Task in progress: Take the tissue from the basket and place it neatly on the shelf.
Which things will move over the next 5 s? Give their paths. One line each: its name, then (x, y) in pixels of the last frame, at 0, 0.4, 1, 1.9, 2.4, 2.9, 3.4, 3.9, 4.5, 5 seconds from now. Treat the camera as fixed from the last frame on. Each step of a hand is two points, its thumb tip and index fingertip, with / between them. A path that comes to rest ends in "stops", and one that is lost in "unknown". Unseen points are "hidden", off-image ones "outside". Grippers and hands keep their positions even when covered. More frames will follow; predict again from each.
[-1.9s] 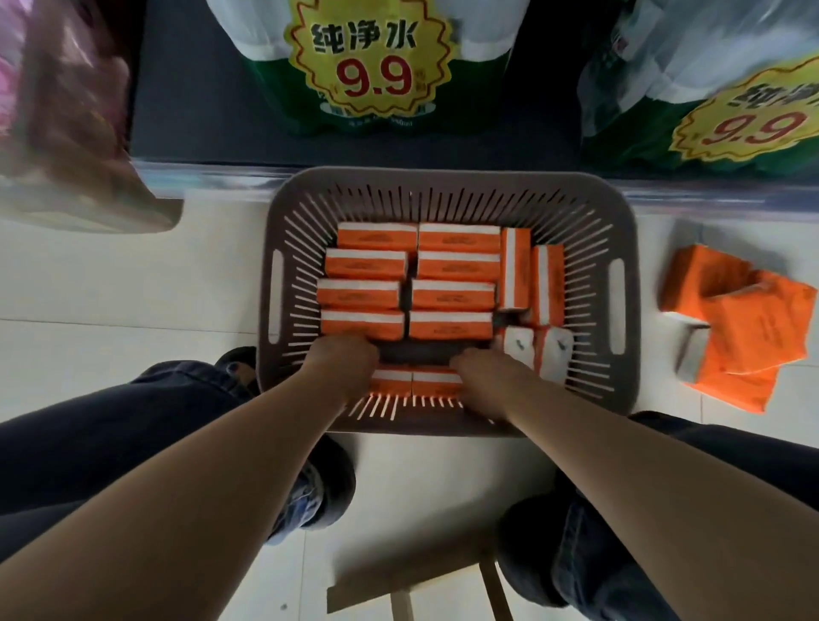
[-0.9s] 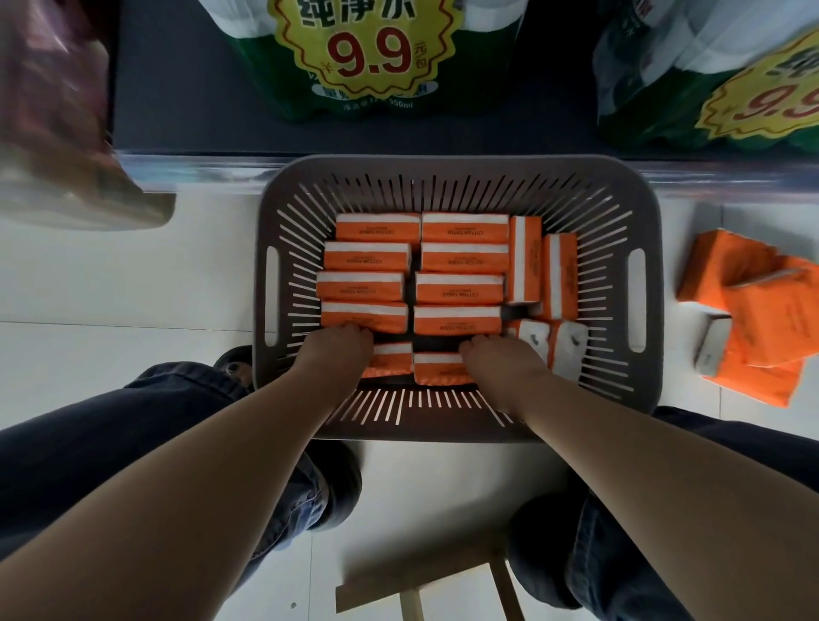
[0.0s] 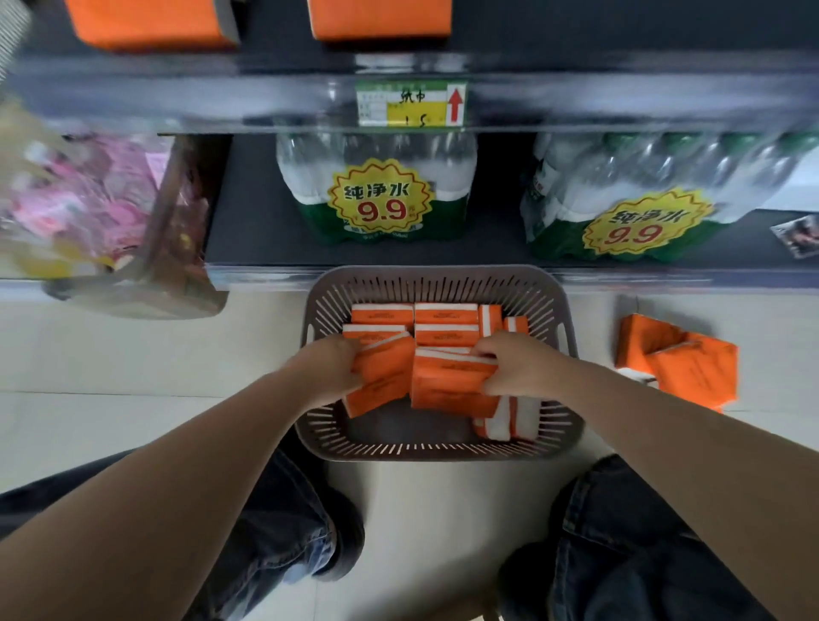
orange tissue pack: (379, 374) (412, 303) (504, 154) outside outside outside outside outside stops
orange tissue pack: (453, 382) (448, 356) (512, 240) outside outside outside outside outside outside outside
left hand: (367, 372)/(365, 357) (395, 305)/(390, 285) (471, 123)/(472, 168) outside outside outside outside outside outside outside
right hand: (482, 390)/(462, 366) (476, 345)/(462, 309) (563, 203)/(594, 145) outside outside outside outside outside outside outside

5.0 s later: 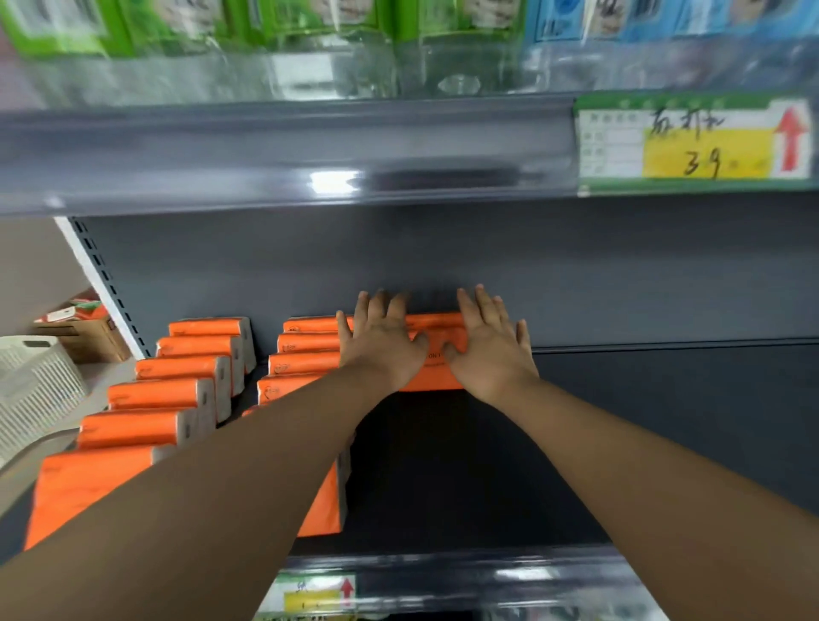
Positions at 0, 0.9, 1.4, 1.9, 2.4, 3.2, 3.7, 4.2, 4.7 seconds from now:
left hand: (421, 327)/(401, 284) (362, 474)/(337, 381) outside/(297, 564) outside outside outside outside outside outside
right hand: (446, 340)/(463, 283) (420, 462)/(435, 369) outside/(409, 532) outside outside outside outside outside outside

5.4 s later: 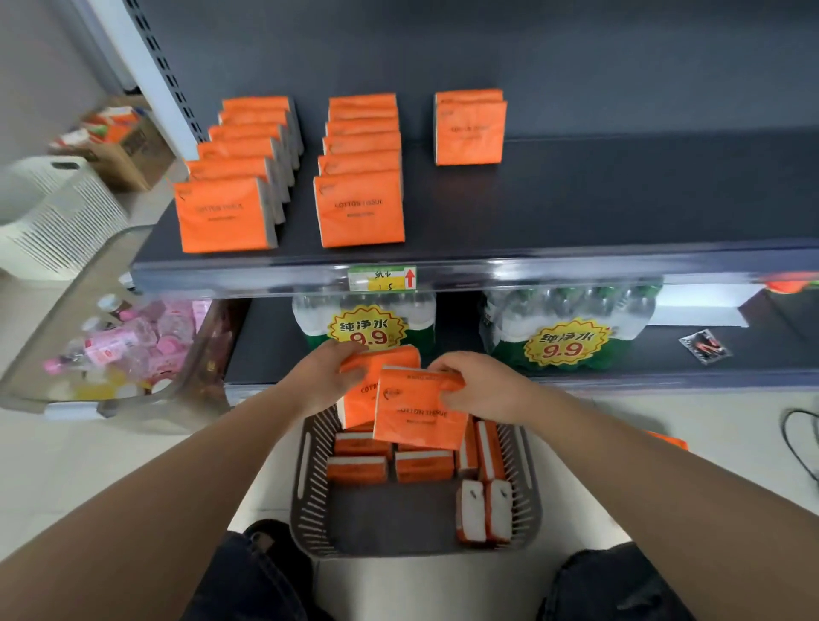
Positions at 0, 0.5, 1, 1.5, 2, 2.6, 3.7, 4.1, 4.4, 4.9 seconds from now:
orange tissue pack: (371, 380) (373, 349) (418, 279) (436, 177) (451, 133) (479, 115) (473, 121) stops
orange tissue pack: (420, 408) (438, 356) (473, 291) (493, 199) (495, 157) (484, 158) (475, 168) (479, 165) (473, 169) (473, 169)
left hand: (366, 366)/(370, 348) (387, 300)/(389, 298) (473, 263)/(437, 231) (484, 165)/(441, 143) (484, 120)/(472, 125) (473, 120)/(461, 114) (463, 133)/(450, 127) (460, 137)/(469, 107) (455, 134)/(449, 95) (446, 118)/(437, 53)
right hand: (436, 396)/(423, 378) (452, 325)/(446, 298) (490, 254)/(488, 227) (513, 152)/(510, 159) (512, 116)/(512, 125) (498, 124)/(498, 128) (494, 132)/(495, 126) (492, 128)/(495, 117) (490, 118)/(521, 86) (478, 115)/(501, 64)

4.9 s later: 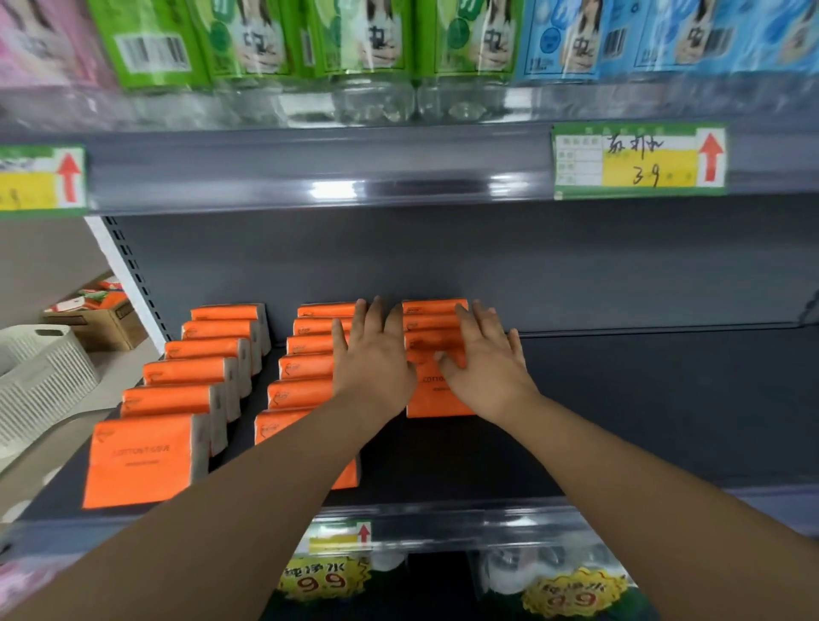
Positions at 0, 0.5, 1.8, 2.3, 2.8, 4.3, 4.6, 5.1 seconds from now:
left hand: (405, 351)/(394, 292) (369, 397)/(353, 324) outside outside outside outside outside outside
right hand: (438, 349)/(459, 299) (413, 391)/(431, 321) outside outside outside outside outside outside

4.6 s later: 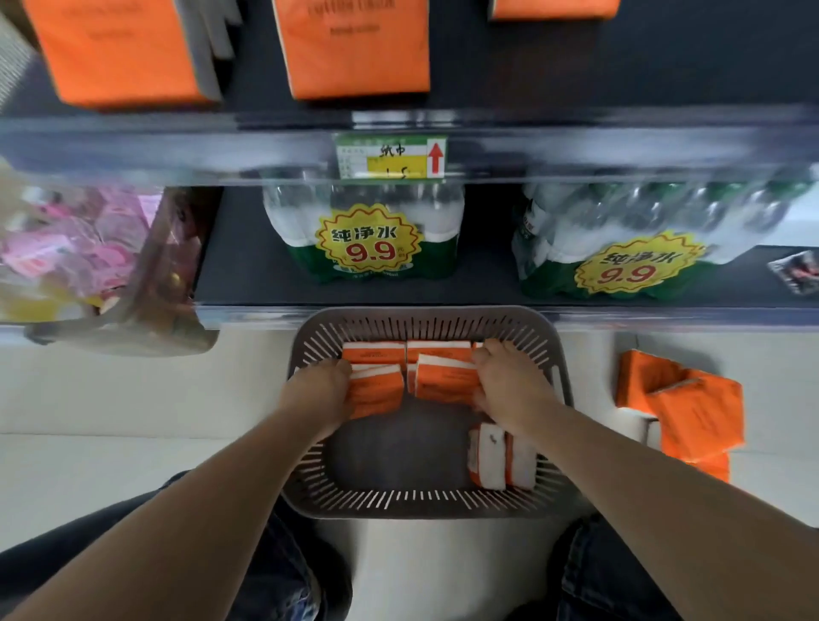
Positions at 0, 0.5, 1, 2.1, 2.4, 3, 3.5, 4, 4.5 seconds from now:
orange tissue pack: (369, 391) (378, 335) (383, 278) outside outside outside outside stops
orange tissue pack: (449, 380) (483, 335) (503, 307) outside outside outside outside outside outside
left hand: (366, 399)/(347, 373) (357, 330)/(358, 298) (421, 204)/(398, 188) outside outside outside outside outside outside
right hand: (474, 385)/(469, 350) (514, 339)/(508, 310) (553, 278)/(537, 258) outside outside outside outside outside outside

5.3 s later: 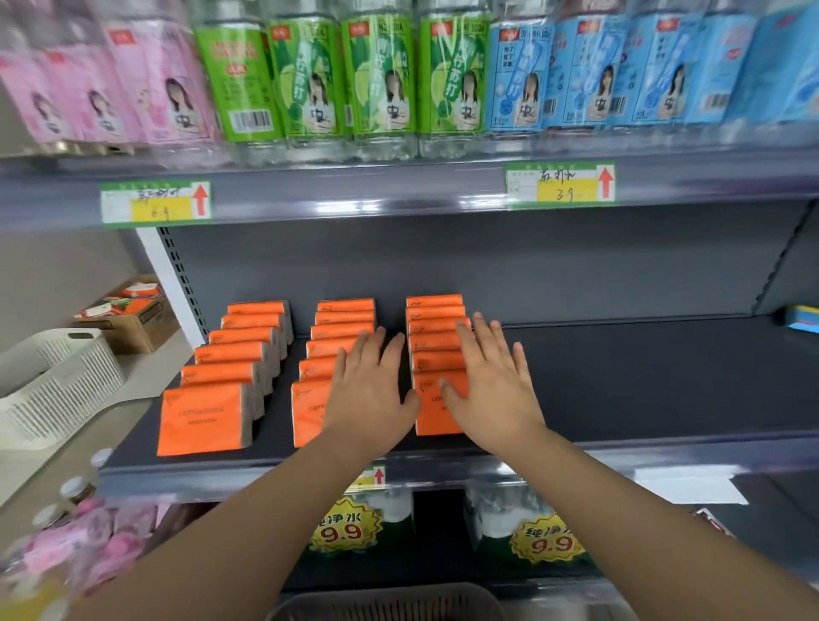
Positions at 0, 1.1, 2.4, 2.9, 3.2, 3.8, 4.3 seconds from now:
left hand: (415, 383)/(398, 324) outside/(314, 557) outside outside outside outside outside/(326, 607)
right hand: (442, 372)/(461, 314) outside/(376, 545) outside outside outside outside outside

